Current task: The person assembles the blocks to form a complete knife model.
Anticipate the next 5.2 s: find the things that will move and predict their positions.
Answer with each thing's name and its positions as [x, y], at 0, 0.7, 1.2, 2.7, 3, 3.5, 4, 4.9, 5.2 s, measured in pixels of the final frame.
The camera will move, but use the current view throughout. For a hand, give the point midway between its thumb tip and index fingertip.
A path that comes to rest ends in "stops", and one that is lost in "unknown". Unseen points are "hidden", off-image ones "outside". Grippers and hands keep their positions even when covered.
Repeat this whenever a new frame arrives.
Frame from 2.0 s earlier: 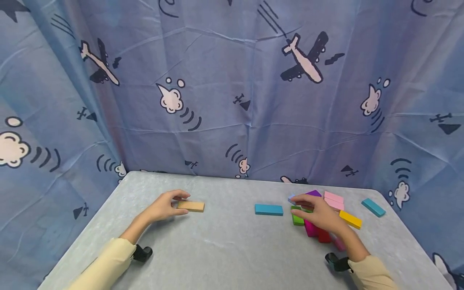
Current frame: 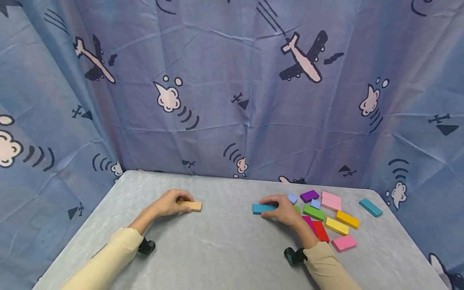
long cyan-blue block: [266, 209] [266, 209] [263, 208] [232, 208] [226, 208] [217, 209] stops
right hand: [268, 209] [267, 208] [265, 207] [234, 207] [228, 208] [220, 208] [216, 208] [216, 208] [221, 204]

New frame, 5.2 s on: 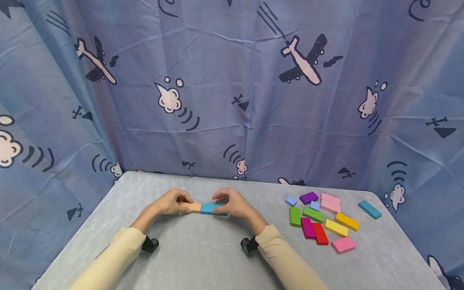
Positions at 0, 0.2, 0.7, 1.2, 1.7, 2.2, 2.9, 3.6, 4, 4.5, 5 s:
short green block: [295, 217] [295, 217] [295, 217] [295, 217] [295, 217] [295, 217] [295, 216] [296, 216] [295, 215] [292, 214] [283, 214]
right hand: [221, 205] [228, 206] [245, 206] [265, 205] [293, 204] [300, 211] [297, 214] [296, 214] [296, 212] [294, 210] [287, 211]

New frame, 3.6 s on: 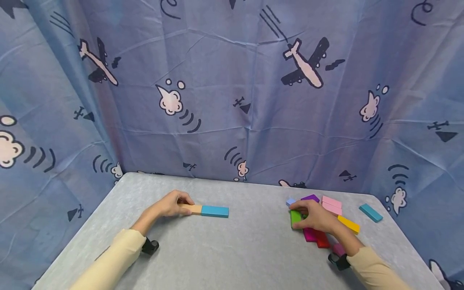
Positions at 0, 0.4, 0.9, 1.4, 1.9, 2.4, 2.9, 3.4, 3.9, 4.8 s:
short green block: [297, 219] [296, 218] [293, 216] [285, 217] [280, 216] [267, 217] [258, 218] [247, 212] [240, 211] [238, 214]
right hand: [297, 217] [297, 214] [295, 213] [288, 214] [280, 217] [269, 217] [260, 219] [251, 213] [245, 210] [244, 213]

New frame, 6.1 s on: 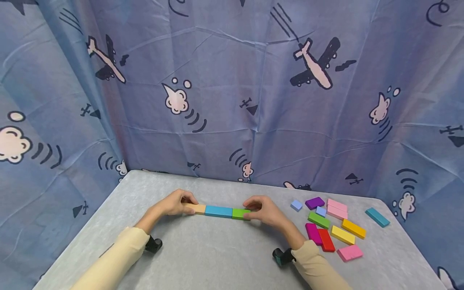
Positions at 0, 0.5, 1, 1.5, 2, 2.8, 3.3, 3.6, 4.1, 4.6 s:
magenta block: [313, 234] [313, 234] [313, 234] [313, 234] [313, 234] [314, 235] [314, 234] [309, 228] [298, 224] [286, 223]
right hand: [251, 211] [270, 212] [294, 219] [315, 220] [321, 226] [317, 232] [317, 232] [311, 224] [299, 221] [288, 220]

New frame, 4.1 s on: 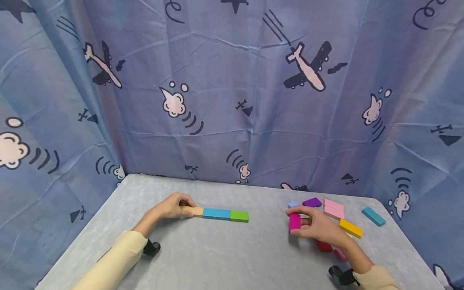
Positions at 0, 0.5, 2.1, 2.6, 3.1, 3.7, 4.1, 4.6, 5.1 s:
magenta block: [295, 224] [283, 224] [261, 216] stops
right hand: [296, 221] [285, 221] [264, 217] [261, 217] [274, 213] [310, 217] [322, 226] [324, 235] [323, 238]

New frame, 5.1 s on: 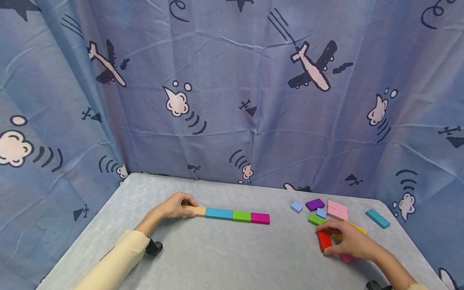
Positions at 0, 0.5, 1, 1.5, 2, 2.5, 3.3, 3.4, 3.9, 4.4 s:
red block: [325, 241] [321, 233] [315, 231] [302, 225] [288, 221] [280, 220] stops
right hand: [326, 240] [322, 230] [311, 230] [300, 224] [289, 221] [281, 219] [279, 219] [278, 219] [291, 217] [323, 220]

